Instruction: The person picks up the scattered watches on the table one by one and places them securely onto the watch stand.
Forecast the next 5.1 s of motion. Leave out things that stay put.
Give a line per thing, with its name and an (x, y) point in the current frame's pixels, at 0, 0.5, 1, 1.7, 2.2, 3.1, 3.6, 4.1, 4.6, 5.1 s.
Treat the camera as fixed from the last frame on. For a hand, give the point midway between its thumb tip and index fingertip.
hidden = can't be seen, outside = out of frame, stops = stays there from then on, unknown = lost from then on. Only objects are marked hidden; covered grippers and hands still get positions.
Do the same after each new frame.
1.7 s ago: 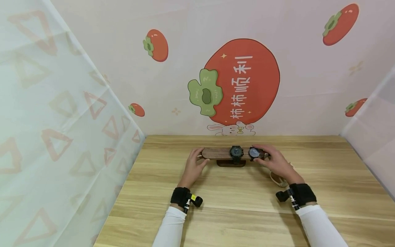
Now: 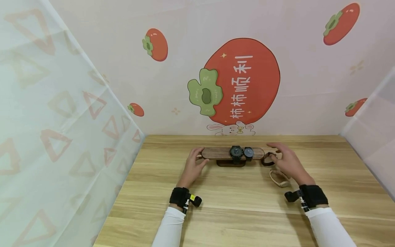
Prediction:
white-dial watch with dark strap: (268, 159) (268, 159) (269, 160) (266, 163) (265, 168) (251, 177) (241, 177) (235, 176) (232, 175) (232, 174)
left hand: (204, 154) (204, 154) (204, 154) (204, 154) (211, 156) (241, 170) (239, 172) (232, 171) (228, 170) (228, 170)
right hand: (267, 151) (271, 154) (271, 156) (270, 158) (266, 163) (250, 171) (240, 173) (234, 172) stops

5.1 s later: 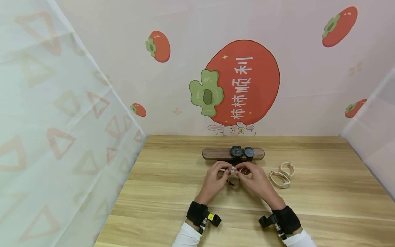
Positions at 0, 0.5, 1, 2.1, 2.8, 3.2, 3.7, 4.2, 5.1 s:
white-dial watch with dark strap: (232, 173) (233, 169) (233, 169) (232, 168) (233, 171) (234, 171) (232, 171) (230, 169) (217, 167)
left hand: (228, 169) (227, 168) (227, 169) (230, 170) (232, 171) (232, 172) (231, 172) (228, 171) (216, 167)
right hand: (233, 171) (234, 170) (235, 170) (235, 171) (233, 171) (233, 171) (237, 168) (256, 154) (257, 154)

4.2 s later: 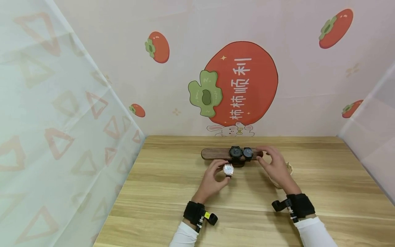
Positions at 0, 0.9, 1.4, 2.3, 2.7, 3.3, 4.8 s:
white-dial watch with dark strap: (228, 169) (216, 167) (209, 166) (201, 160) (199, 157) (201, 155) (204, 153)
left hand: (227, 171) (215, 168) (207, 167) (199, 160) (197, 158) (199, 155) (202, 154)

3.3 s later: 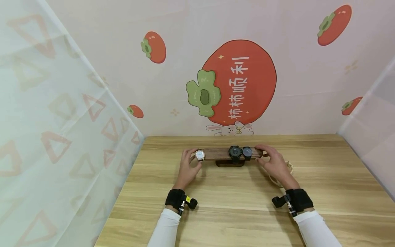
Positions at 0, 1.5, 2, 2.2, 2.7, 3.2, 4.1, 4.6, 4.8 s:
white-dial watch with dark strap: (200, 155) (203, 153) (204, 153) (204, 153) (206, 153) (210, 152) (217, 152) (221, 152) (223, 152)
left hand: (198, 156) (201, 154) (201, 154) (202, 154) (204, 153) (208, 153) (215, 154) (220, 153) (222, 153)

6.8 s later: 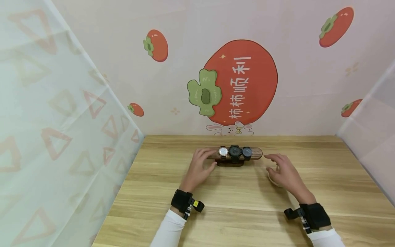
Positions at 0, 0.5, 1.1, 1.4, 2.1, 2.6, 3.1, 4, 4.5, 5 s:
cream watch with round pale dial: (272, 180) (272, 180) (276, 179) (274, 179) (266, 180) (263, 180) (255, 177) (238, 170) stops
left hand: (214, 158) (228, 169) (257, 182) (265, 184) (266, 184) (259, 184) (251, 180) (234, 171) stops
right hand: (265, 163) (274, 178) (279, 181) (277, 185) (268, 185) (264, 183) (255, 177) (239, 170) stops

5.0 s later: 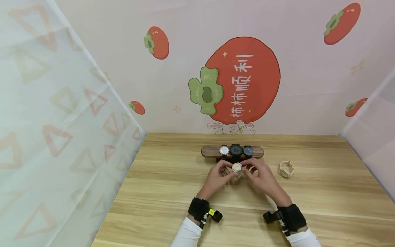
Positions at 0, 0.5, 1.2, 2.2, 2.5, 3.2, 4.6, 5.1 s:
cream watch with round pale dial: (237, 168) (236, 169) (237, 170) (234, 170) (231, 168) (221, 165) (198, 158) (198, 152)
left hand: (233, 171) (235, 170) (236, 172) (233, 172) (229, 170) (220, 166) (197, 160) (196, 153)
right hand: (239, 169) (237, 170) (236, 171) (239, 170) (250, 159) (255, 153) stops

